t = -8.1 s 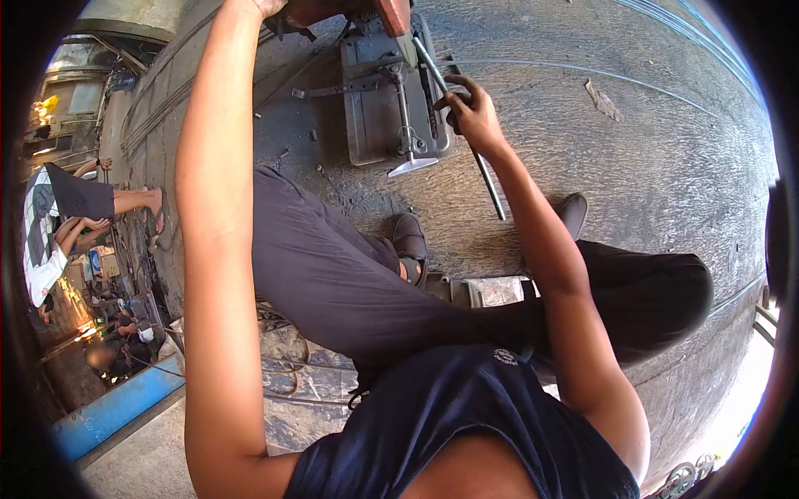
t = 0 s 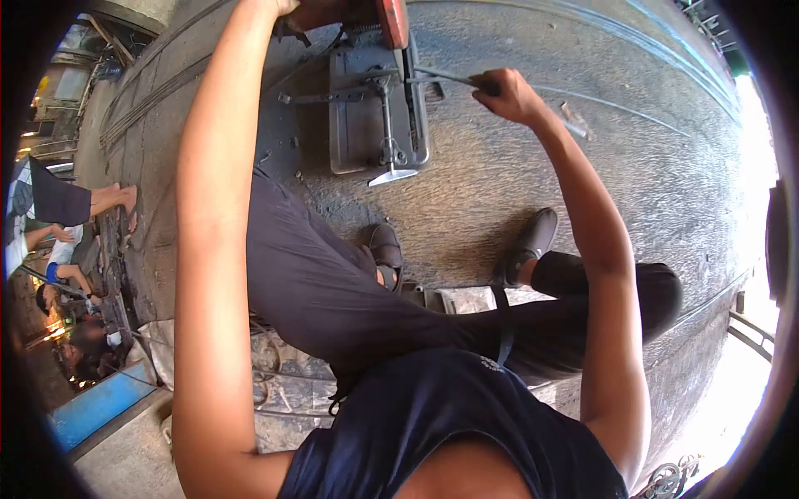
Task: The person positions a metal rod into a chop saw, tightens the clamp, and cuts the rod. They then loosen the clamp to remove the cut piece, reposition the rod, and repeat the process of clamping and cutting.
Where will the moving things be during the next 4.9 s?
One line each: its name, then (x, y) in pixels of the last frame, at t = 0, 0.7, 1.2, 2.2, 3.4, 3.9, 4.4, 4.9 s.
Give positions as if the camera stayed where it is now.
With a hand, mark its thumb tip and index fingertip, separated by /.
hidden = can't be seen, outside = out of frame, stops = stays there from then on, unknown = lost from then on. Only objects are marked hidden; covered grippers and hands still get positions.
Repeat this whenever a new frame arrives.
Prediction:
short metal rod: (509, 91) (602, 76) (645, 39) (589, 27) outside outside outside (177, 145)
red chop saw head: (356, 15) outside outside stops
left hand: outside outside (611, 48)/(587, 82) (591, 9)/(598, 12) outside outside (91, 34)/(130, 6) (139, 130)/(143, 126)
right hand: (477, 94)/(473, 81) (603, 76)/(598, 60) (709, 94)/(692, 74) (641, 78)/(622, 69) (637, 31)/outside (612, 38)/outside (496, 8)/outside (241, 153)/(241, 134)

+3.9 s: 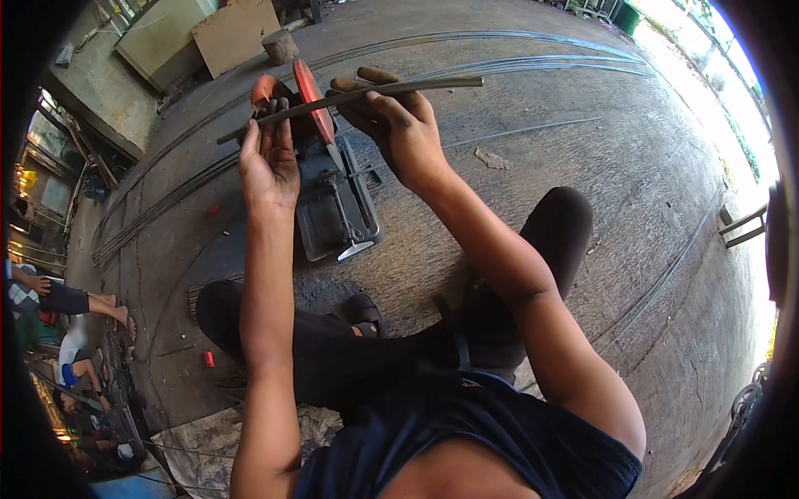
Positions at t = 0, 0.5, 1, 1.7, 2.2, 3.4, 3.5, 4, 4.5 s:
short metal rod: (346, 97) (272, 118) (206, 213) (217, 274) (233, 310) (222, 319) (222, 320) hidden hidden
left hand: (249, 121)/(267, 108) (191, 123)/(199, 118) (184, 198)/(183, 199) (179, 318)/(172, 323) (187, 344)/(184, 347) (191, 336)/(187, 342) (191, 335)/(186, 341) (195, 321)/(187, 326) (240, 263)/(228, 254)
right hand: (376, 95)/(364, 72) (338, 109)/(316, 115) (246, 220)/(244, 209) (224, 277)/(223, 272) (227, 313)/(226, 307) (220, 317)/(220, 317) (224, 319)/(224, 318) (246, 323)/(247, 321) (340, 263)/(342, 264)

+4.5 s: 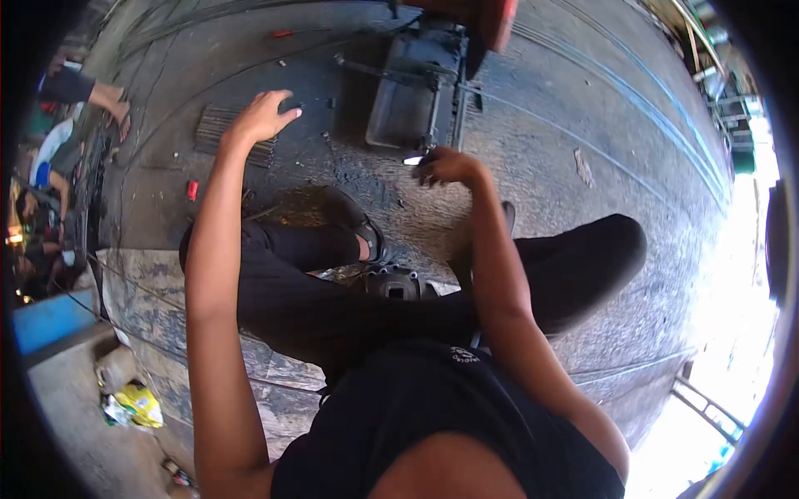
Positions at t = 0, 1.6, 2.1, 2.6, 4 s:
long thin metal rod: (552, 125) hidden hidden (518, 122) (480, 103)
red chop saw head: (481, 15) hidden hidden (496, 25) (496, 25)

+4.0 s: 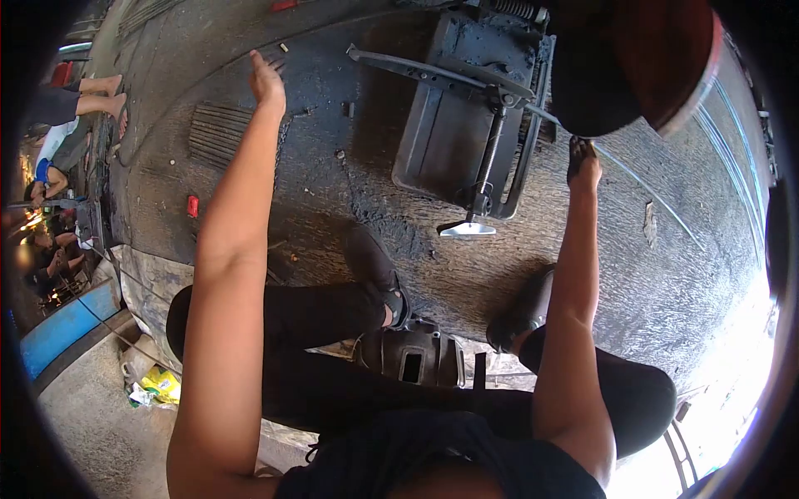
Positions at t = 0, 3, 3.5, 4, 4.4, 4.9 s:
long thin metal rod: (549, 119) (572, 122) stops
red chop saw head: (630, 56) hidden hidden (569, 84) hidden hidden

